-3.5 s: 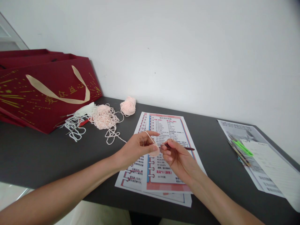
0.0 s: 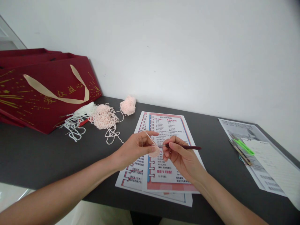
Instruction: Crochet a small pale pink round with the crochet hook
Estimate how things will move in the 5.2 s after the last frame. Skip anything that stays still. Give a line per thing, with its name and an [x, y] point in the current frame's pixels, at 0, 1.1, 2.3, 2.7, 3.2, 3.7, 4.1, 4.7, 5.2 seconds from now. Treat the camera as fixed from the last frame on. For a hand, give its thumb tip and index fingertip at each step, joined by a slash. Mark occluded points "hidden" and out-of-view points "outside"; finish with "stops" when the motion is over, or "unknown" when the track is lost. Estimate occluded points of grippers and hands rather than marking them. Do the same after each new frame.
dark red crochet hook: [180, 148] [185, 159] [172, 183] [173, 172] [182, 159] [179, 173] [184, 153] [176, 148] [170, 179]
left hand: [159, 148]/[160, 138] [155, 145]/[152, 145] [154, 145]/[152, 146] [158, 151]/[157, 138] [158, 145]/[158, 139] [154, 143]/[154, 143] [154, 144]/[152, 148] [156, 148]/[158, 137] [159, 150]/[160, 139]
right hand: [170, 143]/[170, 145] [166, 150]/[167, 153] [160, 163]/[154, 164] [160, 159]/[154, 158] [165, 149]/[165, 151] [163, 158]/[161, 160] [168, 146]/[167, 149] [166, 145]/[167, 147] [161, 160]/[156, 161]

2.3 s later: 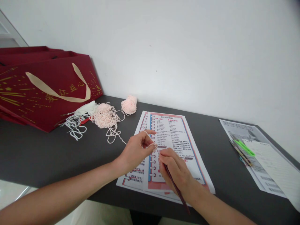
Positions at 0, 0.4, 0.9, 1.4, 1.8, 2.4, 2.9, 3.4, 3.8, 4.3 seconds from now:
dark red crochet hook: [174, 183] [175, 172] [184, 159] [181, 173] [186, 154] [179, 148] [172, 179] [186, 153] stops
small pale pink crocheted round: [154, 149] [154, 152] [155, 148] [153, 146] [154, 146] [153, 151] [155, 156] [150, 152] [148, 155] [146, 160]
left hand: [156, 145]/[154, 146] [160, 150]/[158, 137] [160, 145]/[159, 138] [156, 142]/[156, 143] [156, 143]/[154, 148] [158, 148]/[159, 137] [161, 150]/[162, 138] [155, 148]/[159, 136] [153, 153]/[160, 141] [153, 159]/[162, 149]
right hand: [162, 163]/[156, 164] [161, 159]/[156, 158] [167, 149]/[167, 150] [165, 158]/[163, 160] [170, 146]/[169, 149] [168, 145]/[169, 147] [162, 160]/[157, 161] [169, 149]/[172, 149] [171, 153]/[173, 152] [175, 156]/[176, 154]

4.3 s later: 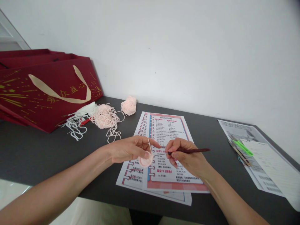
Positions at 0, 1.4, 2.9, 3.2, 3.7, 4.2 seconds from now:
dark red crochet hook: [185, 151] [186, 160] [167, 179] [181, 165] [180, 171] [188, 163]
small pale pink crocheted round: [145, 159] [152, 150] [154, 153] [153, 147] [152, 145] [152, 144]
left hand: [152, 158]/[160, 148] [157, 147]/[153, 146] [159, 148]/[160, 139] [156, 143]/[155, 142] [154, 142]/[157, 131] [152, 142]/[157, 131]
right hand: [173, 154]/[174, 153] [167, 150]/[168, 154] [159, 159]/[153, 160] [164, 151]/[164, 153] [165, 157]/[162, 160] [169, 155]/[169, 156]

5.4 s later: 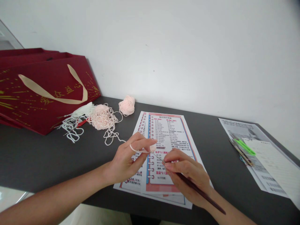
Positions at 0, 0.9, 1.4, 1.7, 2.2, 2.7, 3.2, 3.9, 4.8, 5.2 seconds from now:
dark red crochet hook: [191, 184] [182, 185] [184, 162] [185, 155] [193, 169] [191, 180] [182, 156] [187, 153] [199, 168] [196, 167]
small pale pink crocheted round: [151, 150] [150, 150] [153, 152] [152, 149] [150, 147] [150, 150] [160, 160] [162, 161] [152, 153] [152, 154]
left hand: [146, 152]/[157, 142] [155, 145]/[154, 134] [156, 147]/[150, 124] [155, 146]/[147, 119] [152, 146]/[145, 118] [152, 150]/[149, 123] [164, 165]/[163, 139] [163, 165]/[165, 139] [156, 149]/[154, 131] [156, 148]/[154, 131]
right hand: [168, 171]/[167, 174] [166, 163]/[162, 166] [167, 152]/[168, 151] [171, 149]/[173, 152] [171, 158]/[173, 159] [172, 157]/[171, 159] [158, 156]/[160, 162] [164, 147]/[166, 156] [173, 152]/[175, 159] [170, 152]/[173, 158]

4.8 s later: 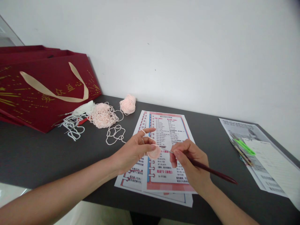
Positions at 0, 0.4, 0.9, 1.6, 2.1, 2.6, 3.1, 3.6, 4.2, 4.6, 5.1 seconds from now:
dark red crochet hook: [201, 166] [197, 165] [186, 152] [197, 162] [198, 163] [198, 165] [196, 165] [180, 149] [184, 159] [183, 157] [185, 160]
small pale pink crocheted round: [154, 151] [154, 152] [156, 153] [155, 152] [155, 152] [155, 153] [155, 153] [158, 155] [159, 156] [161, 166] [162, 168]
left hand: [158, 147]/[156, 130] [158, 147]/[156, 130] [160, 148]/[156, 129] [158, 147]/[155, 129] [158, 146]/[156, 129] [158, 147]/[156, 129] [158, 148]/[155, 129] [159, 151]/[157, 130] [161, 152]/[158, 129] [151, 131]/[148, 147] [153, 146]/[161, 146]
right hand: [175, 151]/[177, 157] [172, 150]/[174, 157] [171, 143]/[172, 149] [172, 149]/[176, 156] [172, 149]/[176, 156] [172, 151]/[176, 157] [170, 151]/[174, 157] [167, 143]/[171, 150] [164, 152]/[164, 150] [164, 161]/[167, 157] [165, 163]/[169, 159]

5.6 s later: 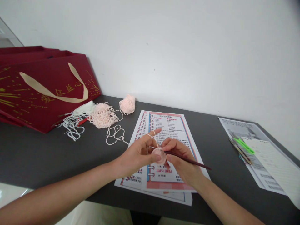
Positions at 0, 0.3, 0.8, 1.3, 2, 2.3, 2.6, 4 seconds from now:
dark red crochet hook: [185, 159] [184, 159] [187, 163] [187, 161] [195, 154] [195, 154] [193, 170] [173, 145]
small pale pink crocheted round: [158, 156] [157, 151] [157, 152] [157, 153] [152, 149] [152, 149] [152, 150] [157, 152]
left hand: [163, 156]/[161, 129] [156, 151]/[160, 134] [155, 152]/[161, 139] [159, 154]/[162, 139] [156, 148]/[156, 144] [157, 148]/[156, 142] [157, 146]/[157, 139] [160, 147]/[159, 139]
right hand: [166, 156]/[166, 152] [166, 157]/[170, 155] [166, 160]/[169, 159] [166, 158]/[167, 156] [174, 148]/[175, 152] [174, 149]/[174, 151] [171, 156]/[168, 156] [163, 145]/[163, 151]

